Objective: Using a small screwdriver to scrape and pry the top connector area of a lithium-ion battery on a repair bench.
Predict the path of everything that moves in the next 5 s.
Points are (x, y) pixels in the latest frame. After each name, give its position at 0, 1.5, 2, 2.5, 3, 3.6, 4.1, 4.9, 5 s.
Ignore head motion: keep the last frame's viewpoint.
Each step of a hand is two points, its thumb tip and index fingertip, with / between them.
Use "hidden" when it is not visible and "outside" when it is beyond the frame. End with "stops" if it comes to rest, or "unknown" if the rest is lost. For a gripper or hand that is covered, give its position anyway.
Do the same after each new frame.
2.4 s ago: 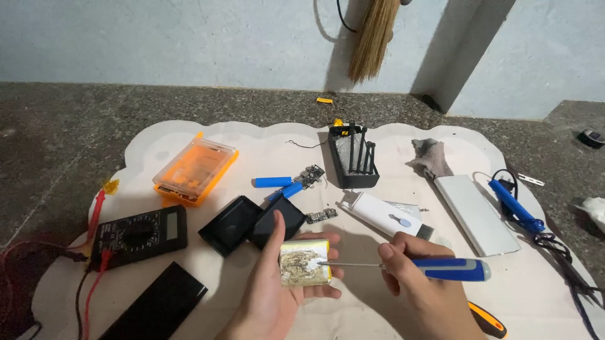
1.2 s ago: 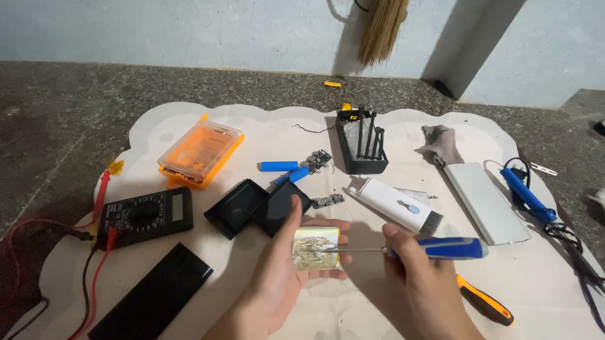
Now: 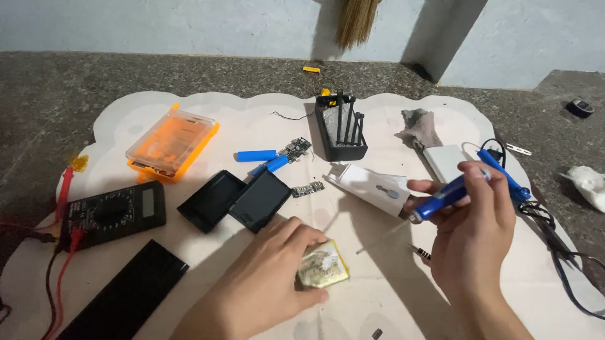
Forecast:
silver and yellow lithium-ion pouch battery: (323, 265) (359, 294) (365, 298) (365, 299) (366, 299) (372, 306) (374, 307) (380, 309) (379, 308)
blue-handled screwdriver: (425, 211) (425, 237) (422, 232) (422, 236) (423, 236) (422, 234) (423, 233) (416, 230) (417, 231)
left hand: (324, 295)/(323, 241) outside/(353, 273) (361, 339)/(355, 281) (361, 339)/(354, 281) outside/(356, 283) outside/(364, 278) outside/(378, 279) outside/(372, 285) outside/(373, 285)
right hand: (469, 168)/(463, 173) (490, 167)/(466, 210) (461, 159)/(459, 198) (460, 163)/(458, 199) (462, 165)/(462, 206) (465, 162)/(454, 194) (466, 159)/(458, 196) (453, 157)/(448, 195) (455, 156)/(449, 195)

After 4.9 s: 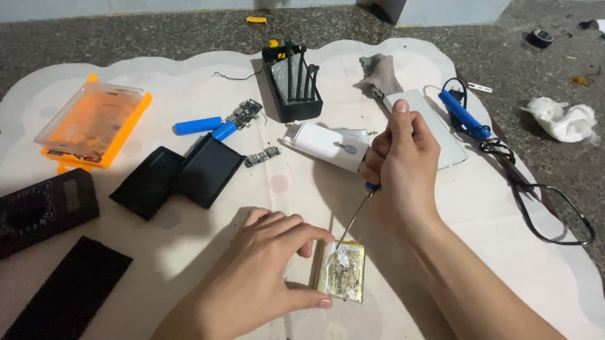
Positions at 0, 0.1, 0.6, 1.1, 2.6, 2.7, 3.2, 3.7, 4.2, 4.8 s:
blue-handled screwdriver: (372, 185) (372, 187) (370, 187) (369, 189) (366, 193) stops
right hand: (404, 100)/(402, 144) (405, 99)/(402, 143) (399, 96)/(401, 144) (396, 97)/(400, 144) (388, 98)/(395, 144) (386, 100)/(391, 142) (386, 100)/(391, 144) (380, 103)/(385, 142) (375, 105)/(382, 146) (378, 101)/(386, 142)

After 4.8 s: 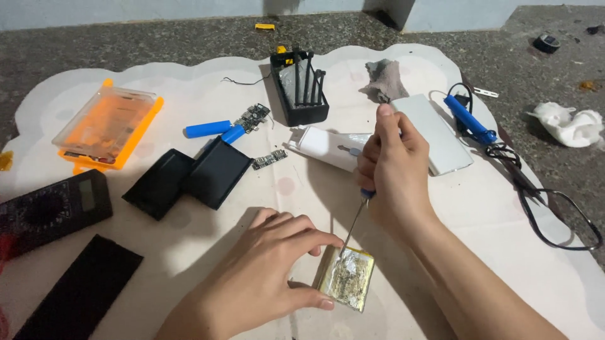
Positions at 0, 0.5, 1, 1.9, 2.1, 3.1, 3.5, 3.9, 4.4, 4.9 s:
right hand: (383, 105)/(392, 145) (385, 107)/(393, 147) (385, 105)/(395, 148) (397, 108)/(403, 151) (395, 105)/(400, 146) (394, 107)/(398, 146) (393, 108)/(398, 151) (394, 107)/(400, 148) (389, 110)/(394, 150) (388, 107)/(398, 150)

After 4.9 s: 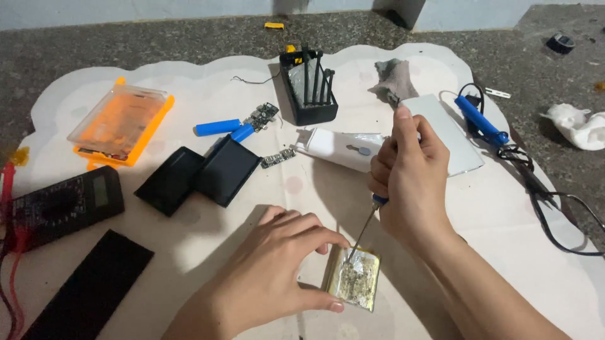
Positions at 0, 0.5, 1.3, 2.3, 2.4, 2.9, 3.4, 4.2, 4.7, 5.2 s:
right hand: (400, 108)/(409, 152) (400, 108)/(408, 150) (392, 112)/(400, 151) (386, 113)/(397, 156) (390, 112)/(398, 150) (385, 112)/(396, 154) (389, 111)/(399, 152) (391, 113)/(404, 154) (387, 114)/(398, 153) (378, 117)/(389, 152)

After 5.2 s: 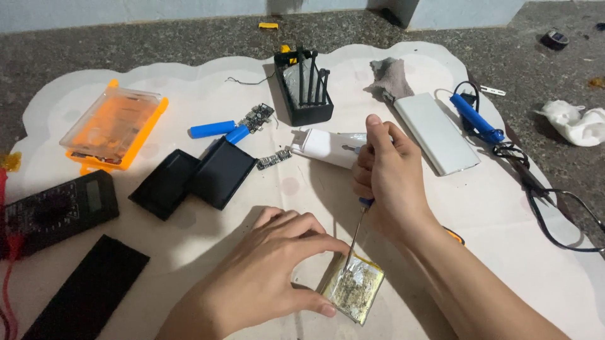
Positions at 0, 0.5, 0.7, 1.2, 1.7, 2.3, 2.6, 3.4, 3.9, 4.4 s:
blue-handled screwdriver: (366, 200) (373, 199) (374, 198) (382, 195) (378, 197) (375, 197) (375, 199) (371, 201) stops
right hand: (371, 116)/(383, 152) (384, 115)/(394, 152) (383, 113)/(394, 151) (395, 110)/(404, 149) (391, 113)/(399, 149) (387, 114)/(395, 149) (387, 114)/(394, 150) stops

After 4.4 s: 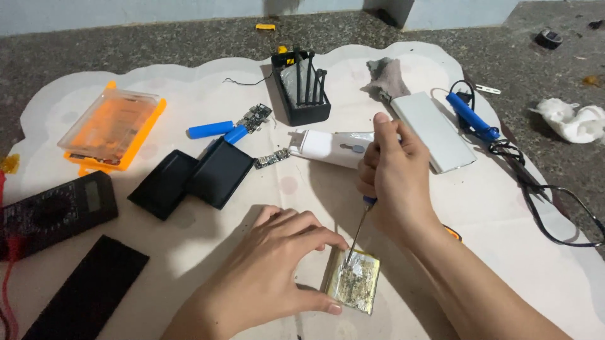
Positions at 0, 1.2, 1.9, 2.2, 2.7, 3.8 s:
blue-handled screwdriver: (370, 199) (369, 201) (363, 205) (364, 204) (362, 208) (360, 213)
right hand: (381, 114)/(388, 151) (382, 115)/(392, 152) (371, 118)/(382, 156) (371, 119)/(383, 157) (368, 122)/(380, 160) (363, 123)/(377, 163)

